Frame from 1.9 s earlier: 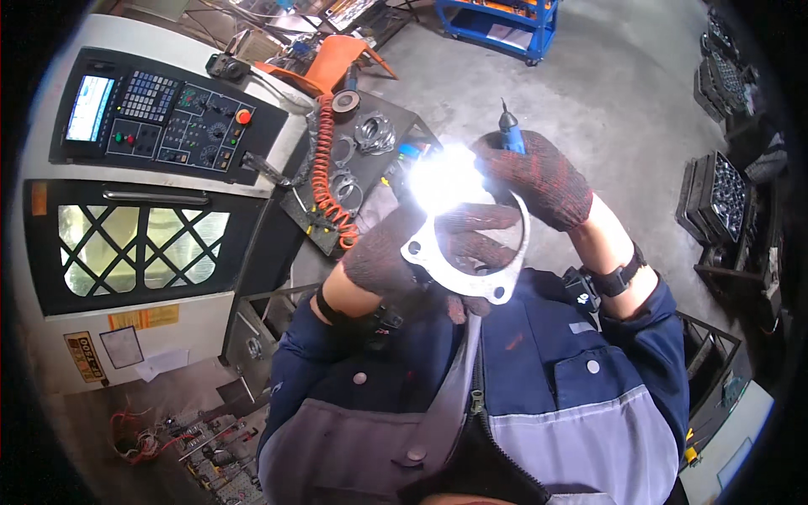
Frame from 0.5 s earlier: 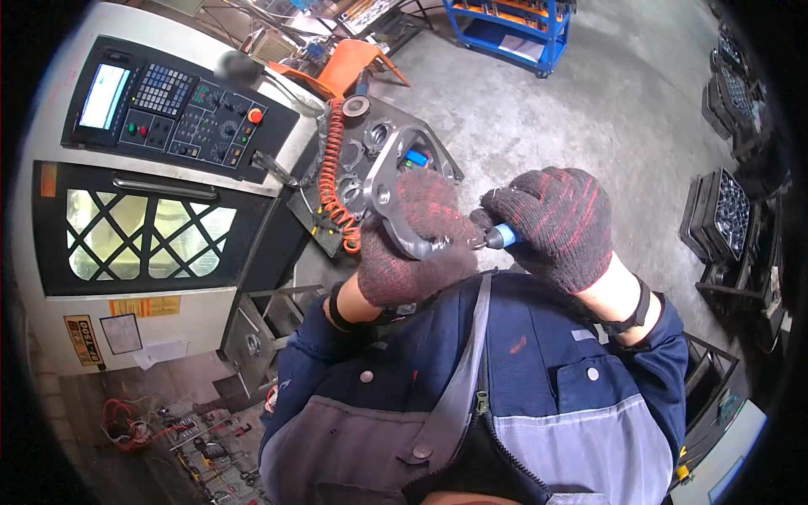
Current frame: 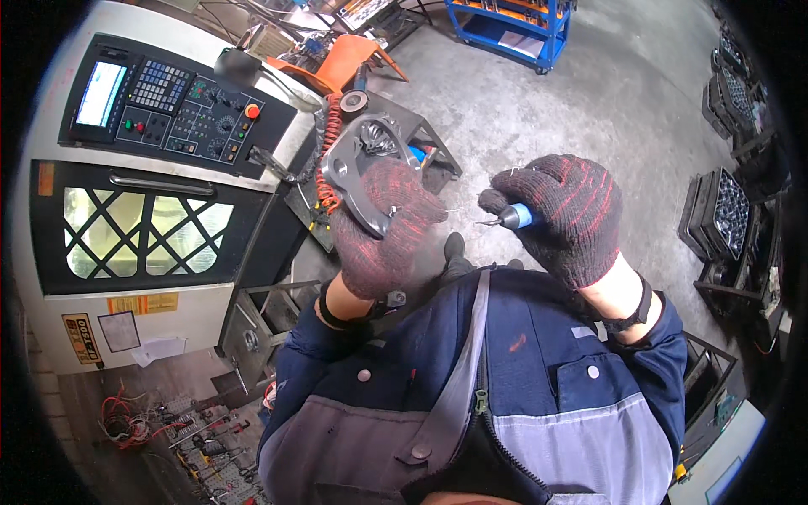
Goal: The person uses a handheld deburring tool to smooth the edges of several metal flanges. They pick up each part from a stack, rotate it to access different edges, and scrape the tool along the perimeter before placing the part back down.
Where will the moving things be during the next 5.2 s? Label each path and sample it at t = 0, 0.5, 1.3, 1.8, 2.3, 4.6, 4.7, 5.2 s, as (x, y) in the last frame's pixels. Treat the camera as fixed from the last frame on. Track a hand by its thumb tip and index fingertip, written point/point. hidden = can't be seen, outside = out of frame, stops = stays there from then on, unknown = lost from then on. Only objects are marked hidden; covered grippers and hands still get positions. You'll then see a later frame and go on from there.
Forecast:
blue-handled deburring tool: (515, 216) (530, 197) (469, 177) (449, 171) (445, 174) (457, 175) (453, 171) (443, 161)
three-hole metal flange: (366, 174) (414, 196) (428, 188) (422, 179) (415, 181) (413, 166) (407, 165) (385, 157)
left hand: (428, 208)/(430, 205) (408, 213)/(435, 215) (414, 201)/(443, 206) (413, 193)/(433, 194) (414, 194)/(425, 194) (367, 237)/(410, 236) (373, 238)/(412, 231) (376, 196)/(393, 180)
right hand: (500, 206)/(505, 189) (497, 216)/(504, 177) (473, 196)/(481, 170) (468, 193)/(477, 178) (451, 192)/(459, 175) (473, 203)/(480, 191) (464, 195)/(473, 184) (447, 192)/(459, 185)

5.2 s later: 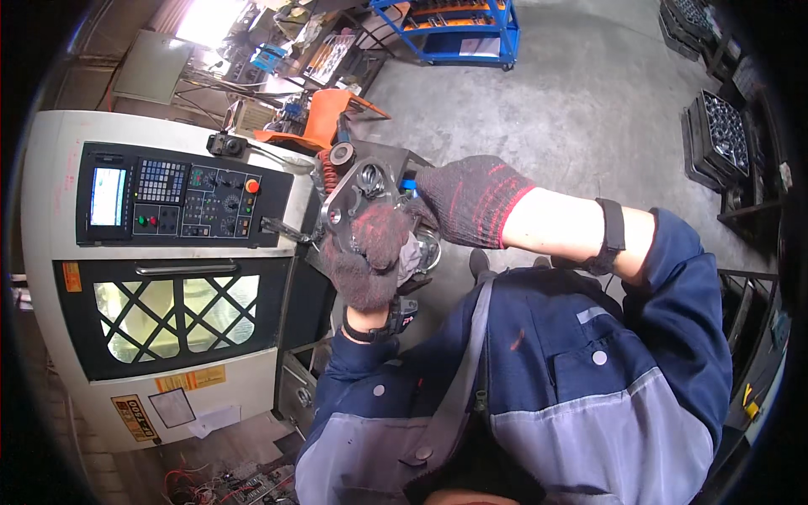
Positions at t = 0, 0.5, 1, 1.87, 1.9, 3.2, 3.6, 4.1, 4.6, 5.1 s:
blue-handled deburring tool: (415, 189) (408, 195) (413, 199) (431, 186) (432, 186) (464, 179) (474, 166) (473, 154) (468, 199) (458, 191)
three-hole metal flange: (360, 202) (352, 215) (356, 220) (364, 210) (365, 212) (361, 218) (373, 221) (418, 218) (388, 208) (389, 204)
left hand: (360, 237)/(374, 220) (337, 255)/(350, 226) (337, 274)/(351, 228) (314, 219)/(330, 244) (312, 221)/(329, 244) (328, 289)/(341, 219) (370, 264)/(371, 219) (355, 223)/(383, 237) (328, 218)/(351, 245) (339, 233)/(371, 249)
right hand: (425, 215)/(437, 206) (412, 223)/(427, 213) (418, 220)/(434, 211) (403, 211)/(431, 224) (406, 209)/(431, 224) (458, 219)/(455, 222) (444, 198)/(452, 196) (452, 175)/(442, 155) (465, 213)/(466, 193) (460, 205)/(474, 192)

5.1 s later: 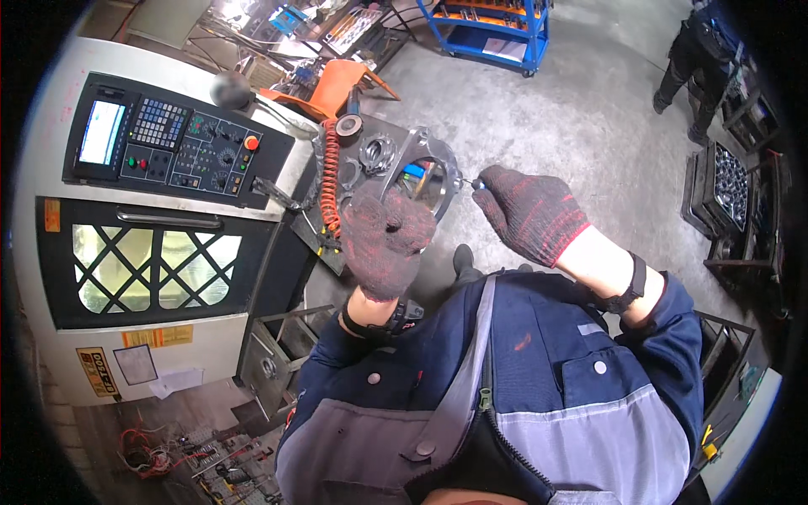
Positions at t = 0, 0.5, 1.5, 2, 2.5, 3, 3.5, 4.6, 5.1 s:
blue-handled deburring tool: (480, 184) (465, 168) (454, 161) (455, 168) (462, 179) (471, 171) (455, 164) (534, 176) (568, 250)
three-hole metal flange: (414, 183) (421, 187) (408, 182) (405, 188) (385, 181) (393, 194) (392, 203) (351, 209) (367, 176)
left hand: (355, 204)/(386, 227) (416, 221)/(415, 232) (415, 232)/(416, 217) (406, 227)/(409, 225) (374, 214)/(389, 223) (331, 186)/(337, 221) (331, 198)/(348, 214) (355, 199)/(357, 201) (376, 173)/(374, 174)
right hand: (480, 199)/(494, 189) (467, 181)/(485, 175) (449, 179)/(468, 173) (449, 183)/(461, 178) (448, 196)/(466, 191) (438, 202)/(455, 178) (429, 181)/(445, 196) (521, 179)/(528, 191) (552, 249)/(556, 257)

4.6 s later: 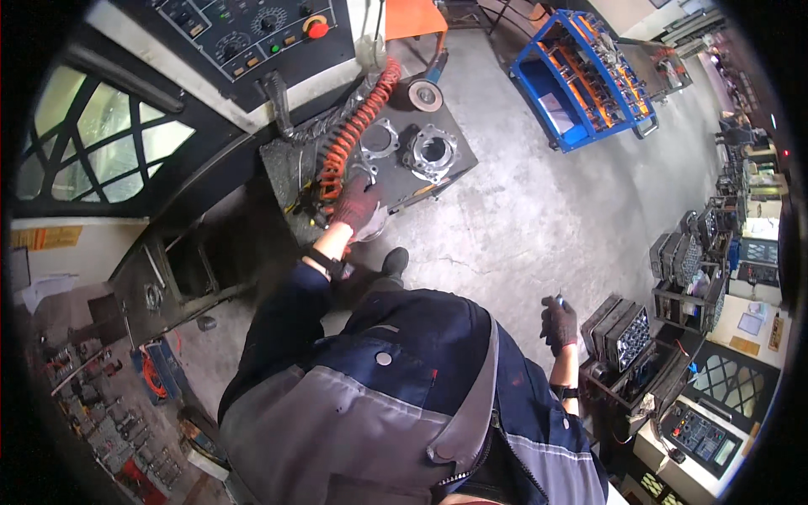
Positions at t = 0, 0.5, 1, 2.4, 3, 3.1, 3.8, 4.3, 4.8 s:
blue-handled deburring tool: (559, 302) (532, 350) (522, 349) (537, 194) (561, 202) (568, 209) (577, 260) hidden hidden
three-hole metal flange: (360, 186) (381, 143) stops
left hand: (380, 186)/(374, 184) (395, 152)/(390, 150) (401, 155)/(392, 143) (455, 123)/(506, 163) (484, 126)/(533, 172) (483, 125)/(533, 171) (412, 124)/(411, 94) (453, 127)/(502, 161) (460, 135)/(503, 171)
right hand: (550, 297)/(544, 304) (521, 343)/(518, 348) (512, 345)/(513, 352) (515, 188)/(523, 188) (540, 193)/(539, 201) (546, 199)/(549, 203) (568, 264)/(583, 248) (503, 203)/(496, 182) (510, 216)/(511, 189)

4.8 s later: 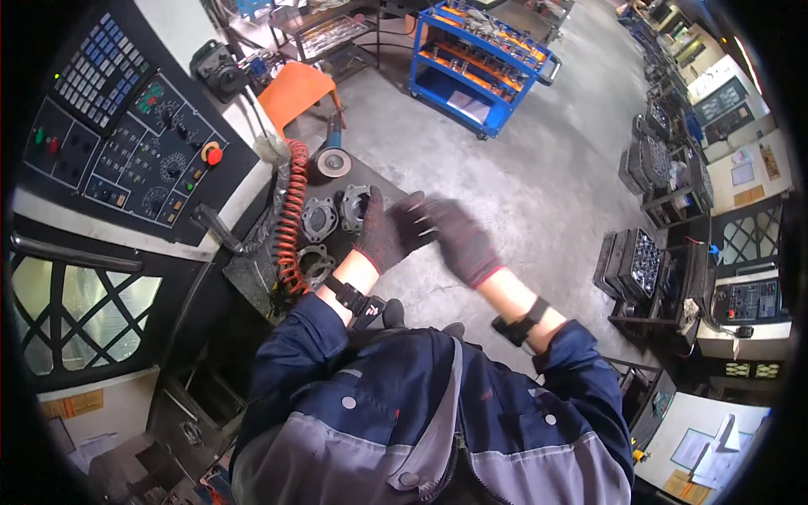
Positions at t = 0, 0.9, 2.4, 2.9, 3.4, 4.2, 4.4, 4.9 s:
blue-handled deburring tool: hidden (529, 305) (561, 307) (582, 334) (586, 344) (546, 349) (554, 369) (570, 338)
three-hole metal flange: (314, 264) (322, 272) (540, 305) (600, 356) (590, 370) (591, 373) (593, 371) (600, 381)
left hand: (371, 187)/(426, 196) (320, 275)/(312, 258) (503, 308)/(508, 295) (601, 347)/(608, 318) (583, 356)/(580, 305) (590, 363)/(582, 313) (592, 372)/(585, 307) (598, 375)/(603, 331)
right hand: (450, 233)/(438, 210) (525, 314)/(530, 301) (555, 317)/(547, 306) (577, 344)/(573, 328) (587, 354)/(589, 339) (552, 363)/(553, 351) (559, 383)/(560, 366) (570, 352)/(572, 342)

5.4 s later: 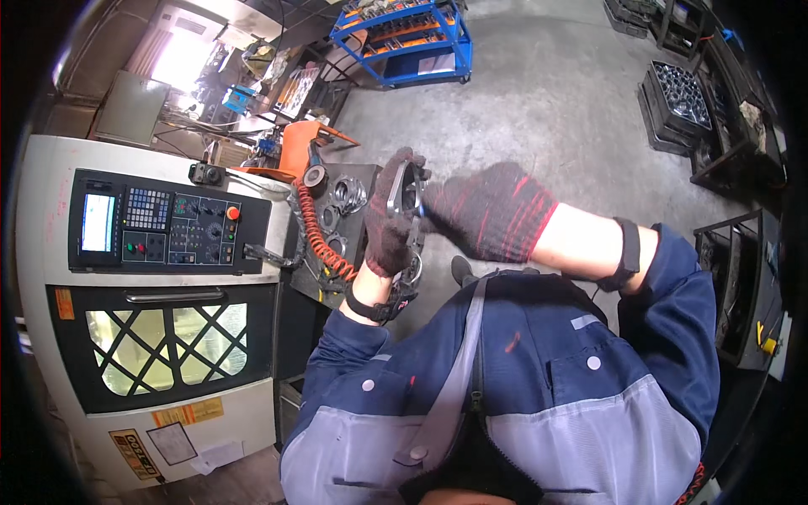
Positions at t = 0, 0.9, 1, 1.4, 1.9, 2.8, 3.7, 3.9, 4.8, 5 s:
blue-handled deburring tool: (423, 208) (451, 190) (448, 199) (447, 164) (438, 200) (441, 176) (445, 219) (434, 238) (468, 179) (461, 187)
three-hole metal flange: (405, 192) (412, 208) (411, 208) (419, 200) (418, 195) (417, 209) (418, 209) (408, 200) (419, 224) (428, 228)
left hand: (414, 202)/(403, 152) (407, 211)/(418, 153) (407, 215)/(416, 152) (427, 228)/(420, 158) (418, 210)/(421, 155) (437, 226)/(418, 171) (430, 251)/(424, 170) (425, 232)/(416, 162) (357, 205)/(429, 183) (363, 203)/(447, 190)
right hand: (444, 220)/(445, 202) (454, 203)/(465, 194) (451, 213)/(465, 202) (452, 181)/(466, 170) (444, 215)/(458, 197) (449, 194)/(465, 182) (447, 232)/(465, 223) (438, 250)/(458, 235) (447, 211)/(463, 180) (445, 205)/(461, 195)

